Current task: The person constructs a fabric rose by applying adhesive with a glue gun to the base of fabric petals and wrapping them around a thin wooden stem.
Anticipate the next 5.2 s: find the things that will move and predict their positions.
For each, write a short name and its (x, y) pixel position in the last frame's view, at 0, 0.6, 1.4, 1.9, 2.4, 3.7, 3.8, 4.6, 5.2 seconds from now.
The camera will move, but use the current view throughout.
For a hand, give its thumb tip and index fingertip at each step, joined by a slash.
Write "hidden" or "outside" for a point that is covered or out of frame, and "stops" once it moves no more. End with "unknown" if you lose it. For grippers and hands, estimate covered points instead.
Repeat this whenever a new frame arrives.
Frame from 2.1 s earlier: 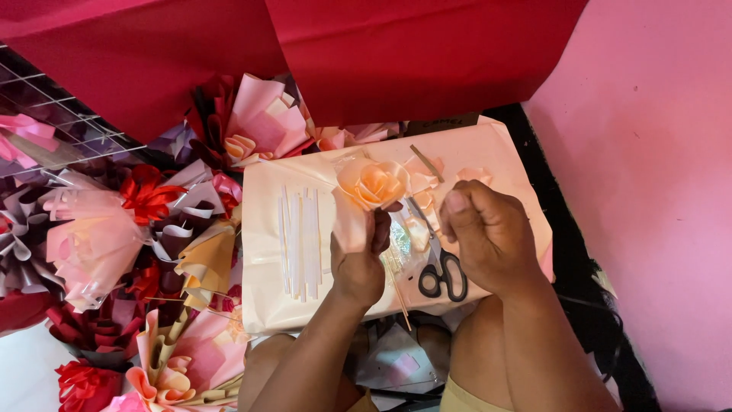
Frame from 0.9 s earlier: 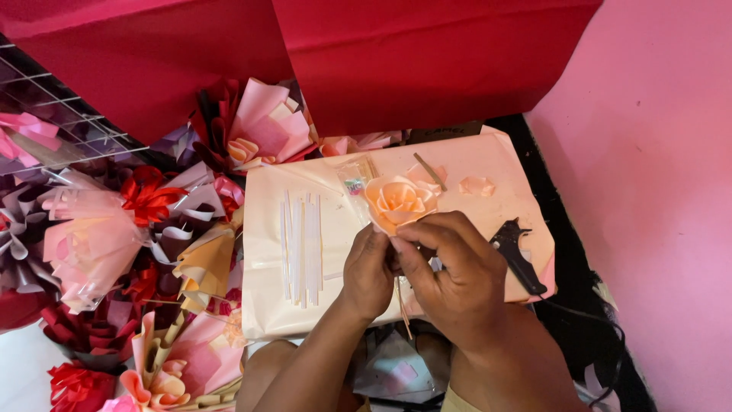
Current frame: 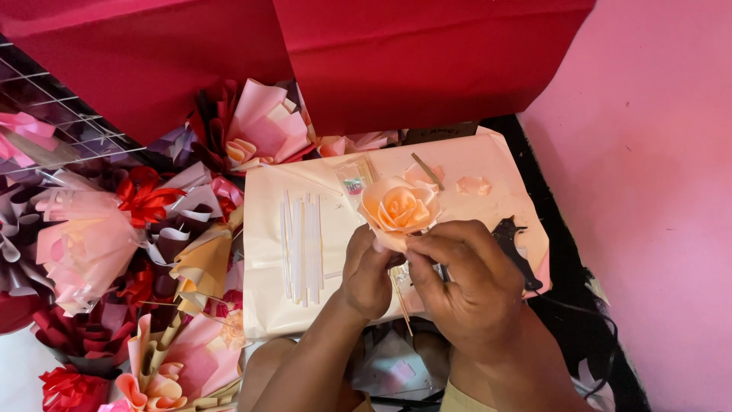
peach fabric rose on wooden stem: (400, 209) (417, 210) (421, 218) (423, 222) (431, 234) (436, 240) (435, 240) (436, 250) (451, 257)
black hot glue gun: (510, 241) (510, 241) (510, 241) (510, 241) (510, 241) (543, 289) (542, 288) (501, 237) (504, 226)
left hand: (389, 239)/(399, 261) (380, 237)/(396, 255) (407, 232)/(397, 256) (421, 256)/(431, 263) (429, 265)/(435, 256) (439, 264)/(442, 246) (439, 266)/(439, 246) (444, 275)/(441, 262) (457, 282)/(458, 269)
right hand: (413, 247)/(414, 238) (420, 259)/(428, 252) (426, 256)/(431, 250) (439, 256)/(442, 248) (487, 281)/(492, 264) (547, 329)/(527, 255) (547, 329)/(524, 257) (505, 262)/(511, 223) (479, 279)/(470, 265)

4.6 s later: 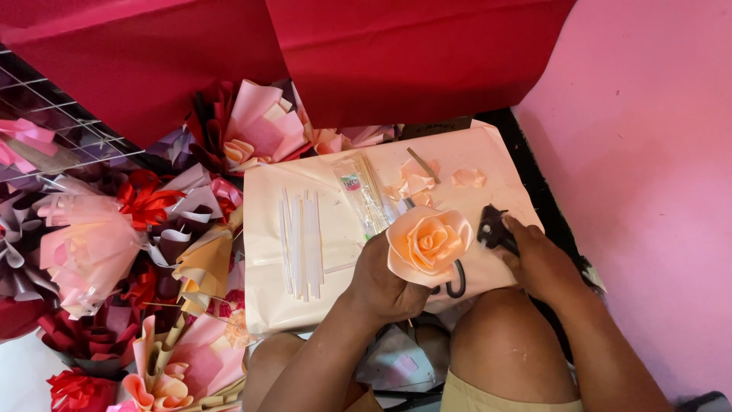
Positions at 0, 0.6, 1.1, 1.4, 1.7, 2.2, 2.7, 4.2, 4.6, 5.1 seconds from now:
peach fabric rose on wooden stem: (429, 244) (443, 250) (445, 249) (443, 244) (442, 246) (449, 279) (452, 271) (436, 211) (431, 199) (430, 192)
black hot glue gun: (496, 230) (494, 217) (494, 217) (494, 217) (494, 217) (494, 217) (494, 217) (494, 217) (489, 232) (563, 198)
left hand: (436, 268)/(434, 255) (450, 274)/(451, 262) (416, 265)/(445, 256) (414, 259)/(436, 268) (412, 257)/(432, 273) (432, 262)/(431, 279) (435, 267)/(417, 278) (412, 218)/(453, 259) (401, 205)/(435, 243) (410, 213)/(439, 233)
right hand: (502, 255)/(507, 216) (472, 271)/(462, 257) (454, 265)/(459, 258) (460, 264)/(456, 258) (452, 267)/(455, 262) (474, 245)/(447, 217) (458, 245)/(456, 248) (526, 187)/(507, 177) (492, 260)/(520, 227) (570, 260)/(544, 232)

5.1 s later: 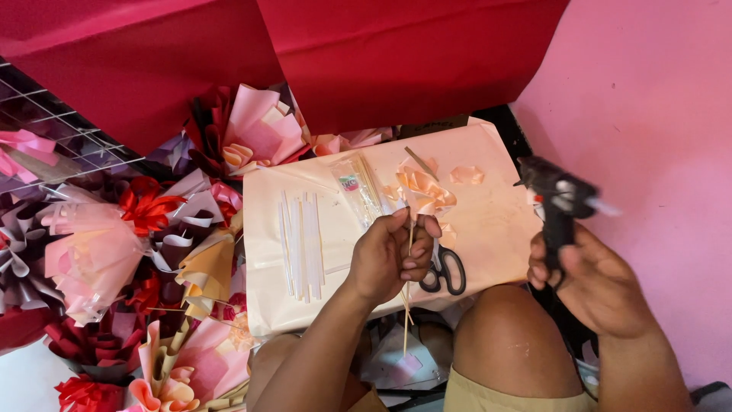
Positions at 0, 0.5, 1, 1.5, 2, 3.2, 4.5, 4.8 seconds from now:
peach fabric rose on wooden stem: (424, 191) (429, 199) (428, 198) (372, 179) (346, 162) (377, 183) (405, 201) (410, 199)
black hot glue gun: (557, 195) (493, 259) (485, 246) (509, 228) (469, 208) stops
peach fabric petal: (419, 167) (419, 167) (419, 167) (419, 167) (415, 170) (397, 185) (404, 177) (405, 179)
left hand: (406, 213)/(435, 232) (420, 218)/(436, 241) (423, 221)/(440, 244) (369, 205)/(379, 221) (337, 190)/(364, 195) (399, 216)/(396, 214) (400, 232)/(419, 244) (399, 225)/(409, 233)
right hand: (567, 256)/(541, 229) (496, 291)/(511, 224) (495, 277)/(508, 212) (510, 243)/(538, 212) (423, 186)/(436, 177) (394, 205)/(400, 198) (408, 214)/(420, 207) (409, 219)/(424, 210)

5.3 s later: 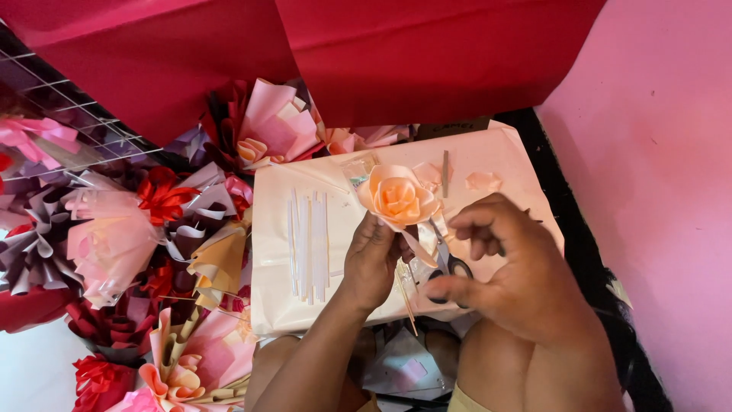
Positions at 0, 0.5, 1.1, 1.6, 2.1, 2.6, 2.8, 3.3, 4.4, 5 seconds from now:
peach fabric rose on wooden stem: (399, 196) (411, 201) (407, 206) (410, 204) (415, 213) (410, 220) (412, 220) (408, 231) (452, 233) (444, 233)
black hot glue gun: (521, 228) (521, 228) (521, 228) (521, 228) (521, 228) (521, 228) (521, 228) (515, 239) (545, 303) (527, 228)
peach fabric petal: (419, 247) (411, 239) (381, 237) (397, 231) (407, 235) (389, 247) (382, 250) hidden hidden hidden
left hand: (386, 218)/(407, 215) (396, 238)/(411, 247) (393, 234)/(405, 245) (401, 243)/(405, 260) (407, 252)/(412, 264) (415, 258)/(436, 253) (414, 258)/(436, 258) (410, 269)/(426, 272) (452, 272)/(474, 287) (442, 270)/(442, 285)
right hand: (428, 293)/(452, 230) (425, 242)/(436, 239) (403, 268)/(414, 249) (424, 246)/(432, 235) (429, 252)/(429, 241) (434, 256)/(436, 245) (436, 264)/(434, 249) (517, 273)/(544, 236) (538, 340)/(542, 259) (530, 250)/(546, 209)

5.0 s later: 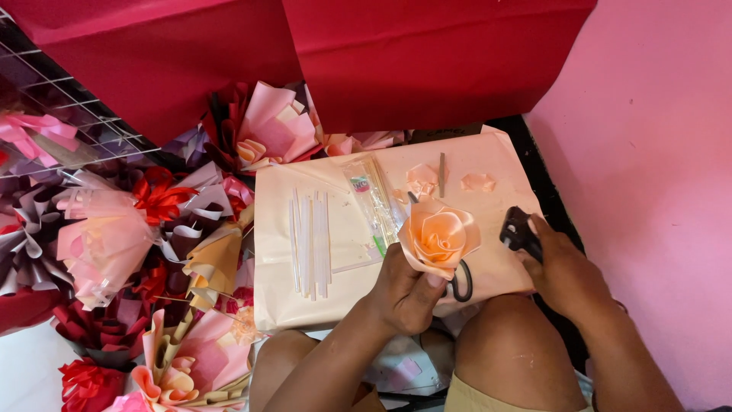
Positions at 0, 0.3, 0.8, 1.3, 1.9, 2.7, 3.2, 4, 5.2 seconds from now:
peach fabric rose on wooden stem: (440, 237) (443, 242) (453, 241) (448, 239) (446, 241) (473, 284) (473, 284) (443, 232) (418, 196)
black hot glue gun: (519, 232) (503, 227) stops
left hand: (440, 273)/(438, 288) (447, 275)/(452, 291) (447, 277)/(462, 270) (439, 272)/(462, 266) (431, 268)/(452, 283) (447, 297)/(463, 318) (445, 291)/(446, 312) (429, 254)/(421, 276) (406, 239)/(416, 232)
right hand: (520, 255)/(535, 216) (506, 268)/(530, 212) (463, 280)/(469, 265) (463, 270)/(466, 256) (457, 274)/(459, 261) (482, 268)/(459, 199) (473, 269)/(456, 189) (444, 264)/(453, 232) (525, 248)/(532, 217)

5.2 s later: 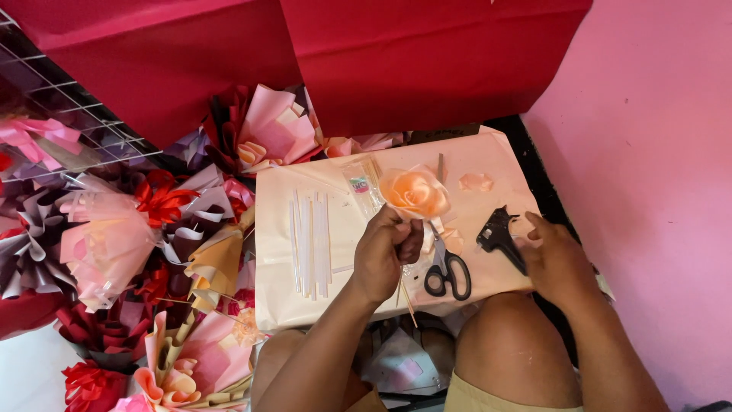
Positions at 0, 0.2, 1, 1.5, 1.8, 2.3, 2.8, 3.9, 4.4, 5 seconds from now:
peach fabric rose on wooden stem: (414, 192) (412, 180) (445, 192) (436, 188) (368, 159) (382, 165) (389, 164) (429, 181) (433, 182) (435, 183)
black hot glue gun: (499, 235) (500, 233) (503, 215) (521, 214) (514, 218) (489, 229) (489, 229) hidden hidden hidden
peach fabric petal: (453, 239) (453, 239) (453, 239) (453, 239) (453, 239) (438, 228) (451, 208) (469, 200) (465, 189) (466, 187)
left hand: (403, 234)/(413, 228) (413, 213)/(424, 209) (453, 228)/(457, 226) (444, 221)/(451, 216) (378, 186)/(385, 184) (389, 195)/(395, 185) (389, 193)/(399, 185) (422, 209)/(443, 214) (429, 210)/(449, 210) (430, 212)/(450, 216)
right hand: (521, 243)/(528, 213) (498, 255)/(522, 220) (505, 257)/(508, 205) (519, 254)/(528, 205) (516, 238)/(533, 204) (425, 228)/(437, 221) (463, 214)/(455, 195) (456, 213)/(467, 205) (456, 189)/(481, 161) (442, 193)/(452, 175)

